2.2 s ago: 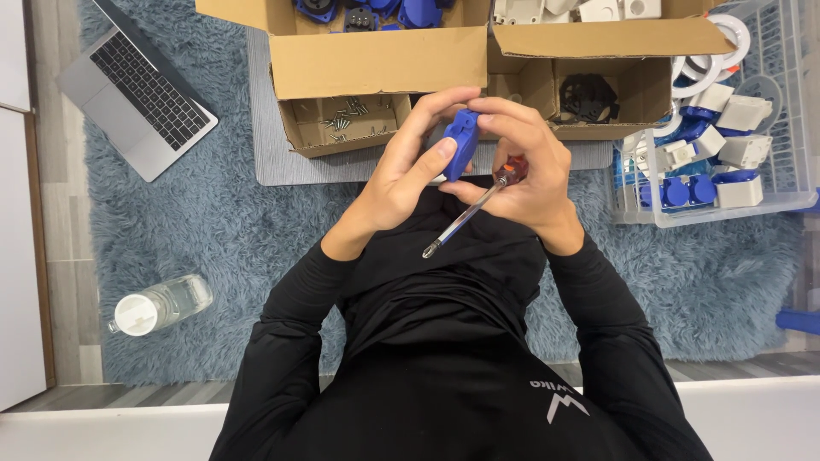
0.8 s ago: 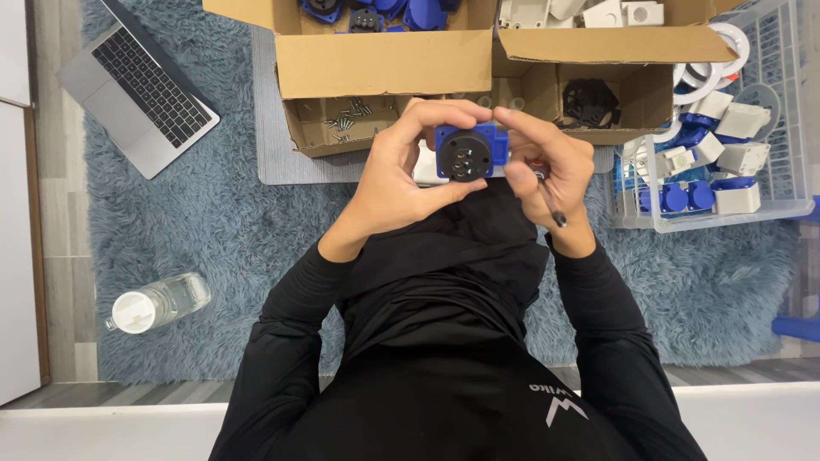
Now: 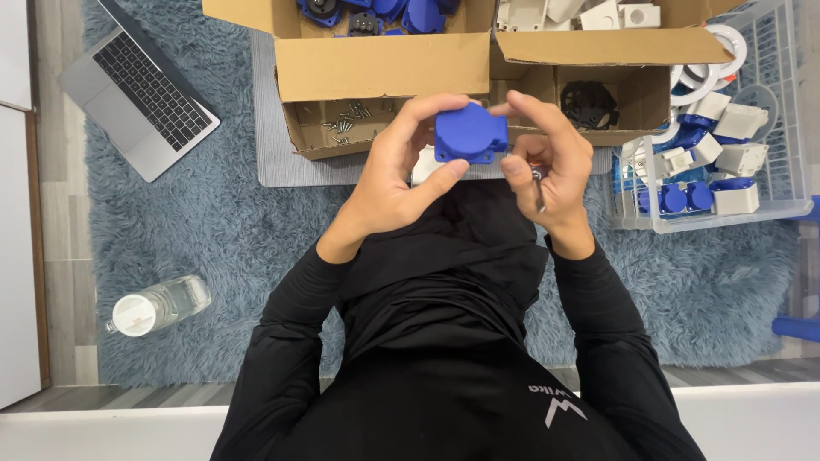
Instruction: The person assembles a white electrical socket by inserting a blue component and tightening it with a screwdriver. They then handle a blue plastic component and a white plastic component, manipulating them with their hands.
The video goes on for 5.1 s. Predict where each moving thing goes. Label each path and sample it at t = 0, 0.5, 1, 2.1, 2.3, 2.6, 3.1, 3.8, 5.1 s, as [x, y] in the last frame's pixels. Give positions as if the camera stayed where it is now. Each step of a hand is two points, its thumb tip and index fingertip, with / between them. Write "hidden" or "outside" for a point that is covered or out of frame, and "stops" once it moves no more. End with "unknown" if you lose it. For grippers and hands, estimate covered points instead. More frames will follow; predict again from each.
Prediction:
blue socket insert with black terminal block: [469, 134] [471, 137] [470, 133] [476, 141] [474, 142] [469, 143] [458, 143] [321, 3] [325, 16]
orange-handled screwdriver: [537, 186] [534, 187] [531, 190] [540, 192] [543, 193] [545, 194] [538, 188] [419, 241] [454, 237]
left hand: [468, 165]/[465, 96] [474, 176]/[461, 88] [443, 144]/[455, 97] [468, 167]/[464, 112] [476, 174]/[468, 111] [482, 179]/[469, 109] [464, 171]/[463, 98] [349, 4]/outside [453, 184]/[423, 142]
right hand: [510, 157]/[514, 95] [497, 150]/[506, 109] [491, 151]/[507, 132] [507, 152]/[512, 108] [504, 153]/[511, 114] [507, 158]/[513, 111] [501, 158]/[510, 104] [427, 246]/[427, 243] [471, 194]/[466, 196]

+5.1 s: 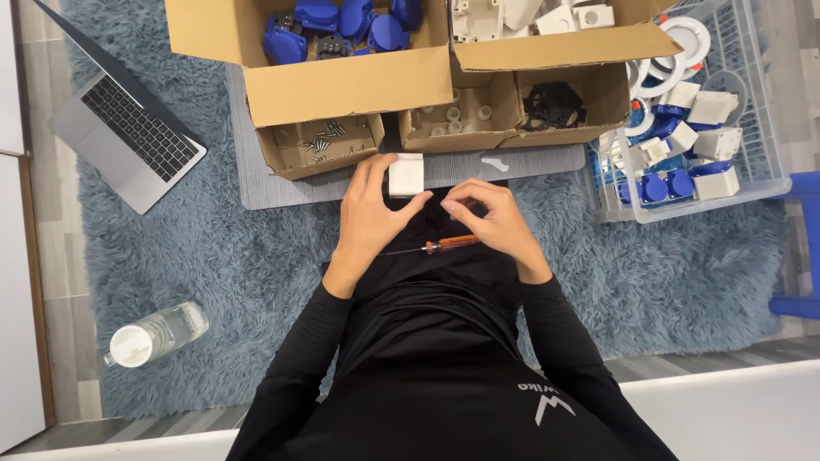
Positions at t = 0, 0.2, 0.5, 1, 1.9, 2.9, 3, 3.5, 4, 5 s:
white plastic socket housing: [406, 175] [410, 180] [435, 188] [433, 166] [437, 184] [430, 186] [428, 182] [418, 184] [426, 185] [430, 181]
left hand: [428, 194]/[395, 156] [425, 203]/[395, 162] [435, 225]/[413, 169] [404, 181]/[407, 131] [430, 224]/[416, 142] [442, 223]/[426, 154] [441, 237]/[423, 147] [441, 227]/[414, 138] [438, 225]/[417, 156] [419, 208]/[417, 136]
right hand: [446, 203]/[441, 205] [456, 192]/[448, 192] [475, 187]/[452, 161] [446, 196]/[468, 135] [439, 220]/[475, 149] [449, 225]/[463, 141] [443, 222]/[464, 144] [423, 215]/[446, 162] [447, 209]/[459, 144] [434, 213]/[463, 171]

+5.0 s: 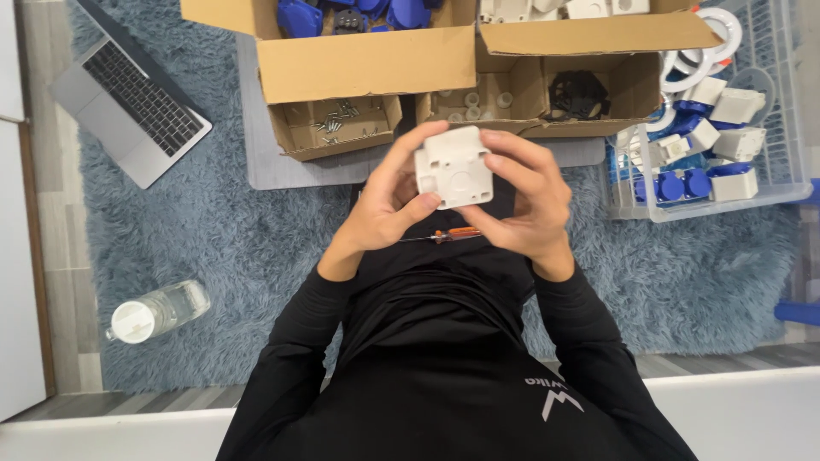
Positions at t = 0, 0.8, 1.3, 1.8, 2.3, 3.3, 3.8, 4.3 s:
white plastic socket housing: [454, 168] [453, 158] [444, 160] [448, 163] [448, 165] [557, 0] hidden hidden
left hand: [436, 195]/[438, 118] [441, 195]/[439, 145] [439, 194]/[425, 120] [452, 202]/[435, 124] [452, 203]/[439, 146] [444, 181]/[450, 144] [461, 187]/[459, 159] [458, 177]/[458, 161]
right hand: [452, 202]/[488, 158] [442, 195]/[477, 154] [438, 209]/[472, 149] [459, 194]/[471, 131] [456, 212]/[465, 139] [563, 19]/outside unknown

